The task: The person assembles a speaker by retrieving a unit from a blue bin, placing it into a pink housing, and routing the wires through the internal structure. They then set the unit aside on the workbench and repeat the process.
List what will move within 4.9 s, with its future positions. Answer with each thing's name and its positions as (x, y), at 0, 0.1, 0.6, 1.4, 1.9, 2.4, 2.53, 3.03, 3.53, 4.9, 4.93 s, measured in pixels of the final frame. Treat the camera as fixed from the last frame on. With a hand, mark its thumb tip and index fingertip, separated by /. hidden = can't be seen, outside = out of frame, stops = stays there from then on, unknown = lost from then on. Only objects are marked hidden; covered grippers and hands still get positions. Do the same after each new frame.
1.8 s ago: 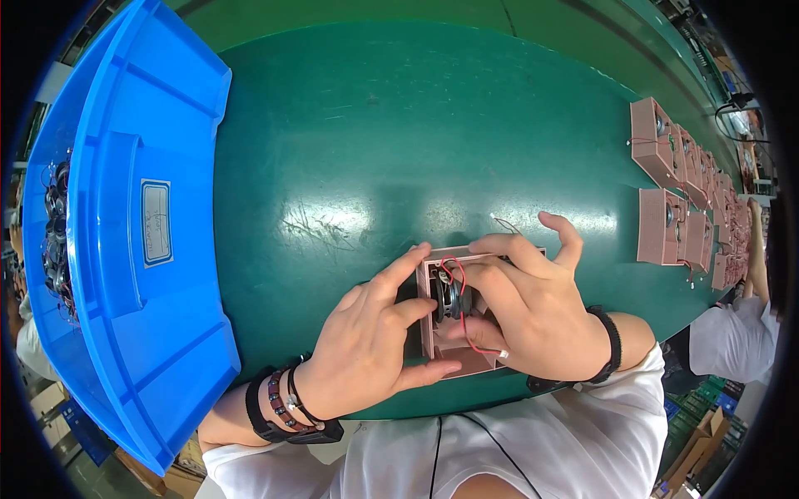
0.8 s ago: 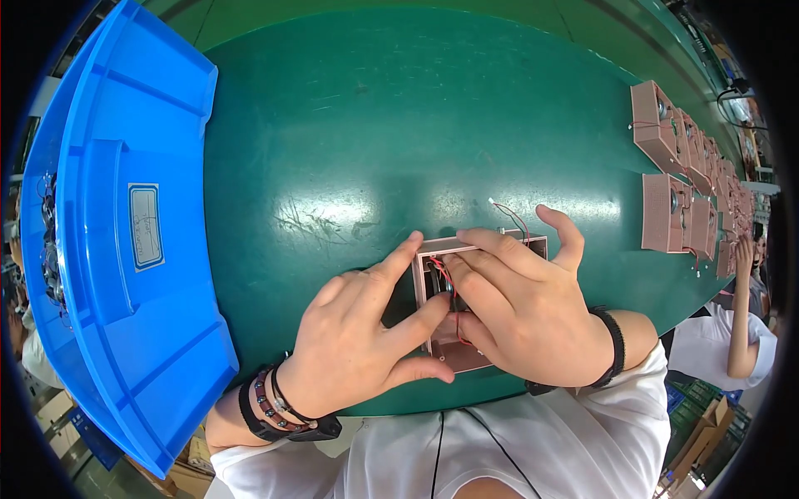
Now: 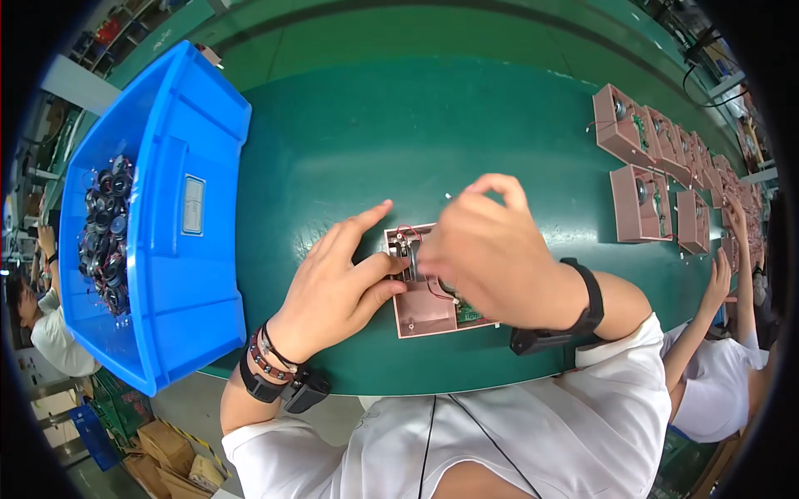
pink housing with circuit board: (208, 55) (208, 55) (208, 55) (208, 55) (208, 55) (208, 55) (208, 55) (208, 55) hidden (319, 91) (320, 91)
left hand: (400, 284)/(392, 265) (402, 275)/(395, 258) (425, 240)/(419, 239) (421, 241)/(420, 239) (464, 286)/(472, 268) (447, 359)/(473, 369) (443, 351)/(470, 359) (444, 348)/(466, 352) (445, 337)/(470, 324) (434, 326)/(454, 318) (434, 328)/(454, 320)
right hand: (427, 275)/(428, 256) (437, 245)/(438, 228) (463, 238)/(462, 214) (452, 236)/(457, 233) (456, 178)/(460, 172) (462, 233)/(466, 224) (461, 234)/(465, 225) (460, 246)/(465, 235) (465, 247)/(478, 239) (350, 116)/(329, 104) (353, 120)/(331, 107)

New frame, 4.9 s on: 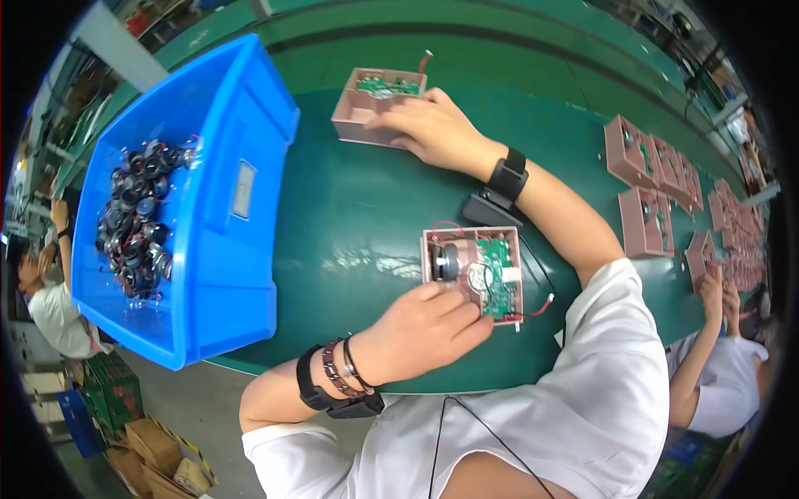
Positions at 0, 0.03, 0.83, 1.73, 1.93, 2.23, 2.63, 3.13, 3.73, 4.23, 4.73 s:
pink housing with circuit board: (472, 274) (471, 275) (481, 311) (481, 312) (480, 312) (482, 314) (479, 311) (476, 310) (475, 310) (466, 306) (460, 306)
round black speaker with wires: (446, 262) (446, 262) (446, 262) (446, 262) (446, 262) (446, 262) (446, 262) (446, 262) (446, 262) (441, 295) (438, 293)
left hand: (466, 328)/(485, 321) (466, 330)/(486, 322) (440, 304)/(460, 298) (462, 289)/(464, 280) (461, 287)/(466, 279) (463, 285)/(465, 283) (453, 265)/(455, 256) (440, 268)/(444, 260) (446, 266)/(442, 259) (438, 278)/(429, 273) (434, 272)/(443, 250)
right hand: (398, 134)/(381, 121) (401, 138)/(384, 124) (485, 294)/(485, 266) (491, 288)/(500, 284) (489, 289)/(501, 285) (489, 287)/(501, 285) (501, 298)/(509, 297) (484, 362)/(485, 355) (482, 363)/(485, 358) (476, 365)/(480, 357) (466, 364)/(470, 358)

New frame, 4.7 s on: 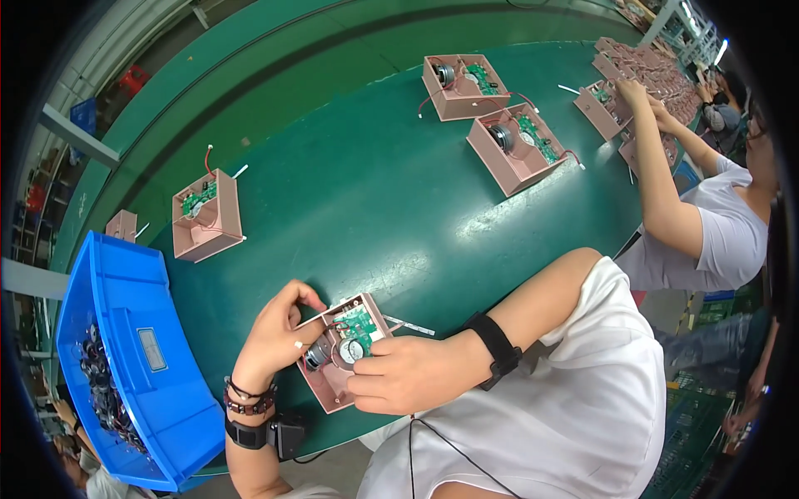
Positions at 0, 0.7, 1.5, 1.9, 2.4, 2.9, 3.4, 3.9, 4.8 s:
pink housing with circuit board: (343, 352) (397, 90) (404, 80) stops
round black speaker with wires: (318, 352) (380, 82) (383, 69) stops
pink housing with circuit board: (207, 216) (205, 219) (202, 327) stops
pink housing with circuit board: (121, 227) (121, 227) (143, 207) (158, 192) (246, 229) (319, 290) (343, 329) (341, 341) (341, 341)
round black speaker with wires: hidden hidden (118, 344) (118, 344) (118, 344) (89, 312) (121, 482) (328, 346) (306, 333)
left hand: (316, 329)/(312, 307) (240, 257)/(220, 230) (246, 333)/(238, 326) (243, 379)/(226, 369) (109, 328)/(100, 309) (99, 310)/(92, 309) (131, 465)/(95, 437) (314, 353)/(313, 342) (327, 364)/(276, 318)
right hand: (380, 396)/(379, 391) (403, 95)/(398, 92) (186, 210)/(168, 193) (184, 186)/(176, 177) (298, 221)/(301, 217) (365, 311)/(367, 303) (400, 351)/(394, 331) (367, 381)/(325, 328) (330, 344)/(280, 352)

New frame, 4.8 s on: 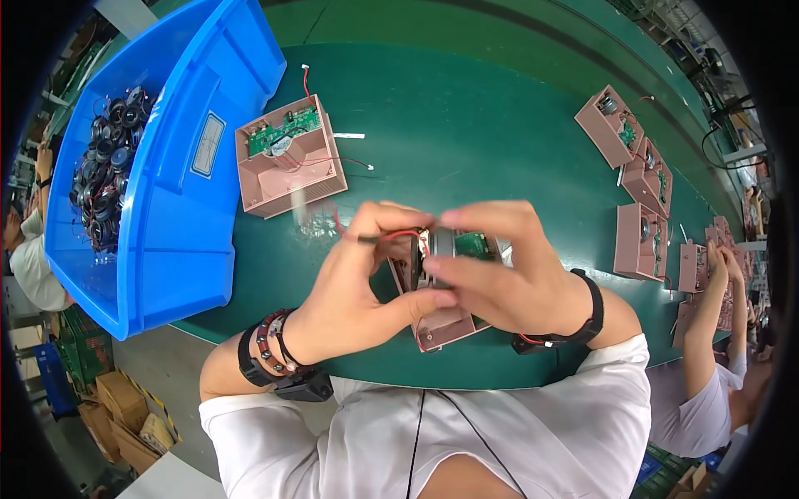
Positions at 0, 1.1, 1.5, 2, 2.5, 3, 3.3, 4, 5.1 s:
round black speaker with wires: (433, 257) (427, 285) (431, 293) (431, 296) (429, 299) (427, 280) stops
left hand: (442, 304)/(428, 221) (419, 330)/(418, 239) (417, 328)/(415, 242) (417, 333)/(418, 241) (419, 317)/(416, 246) (421, 294)/(421, 243) (418, 278)/(414, 219) (425, 256)/(428, 256) (428, 292)/(407, 245)
right hand: (446, 284)/(425, 262) (443, 311)/(432, 258) (446, 315)/(440, 267) (446, 314)/(440, 270) (448, 313)/(438, 273) (458, 270)/(453, 235) (444, 205)/(439, 192) (454, 262)/(463, 254) (460, 266)/(475, 254)

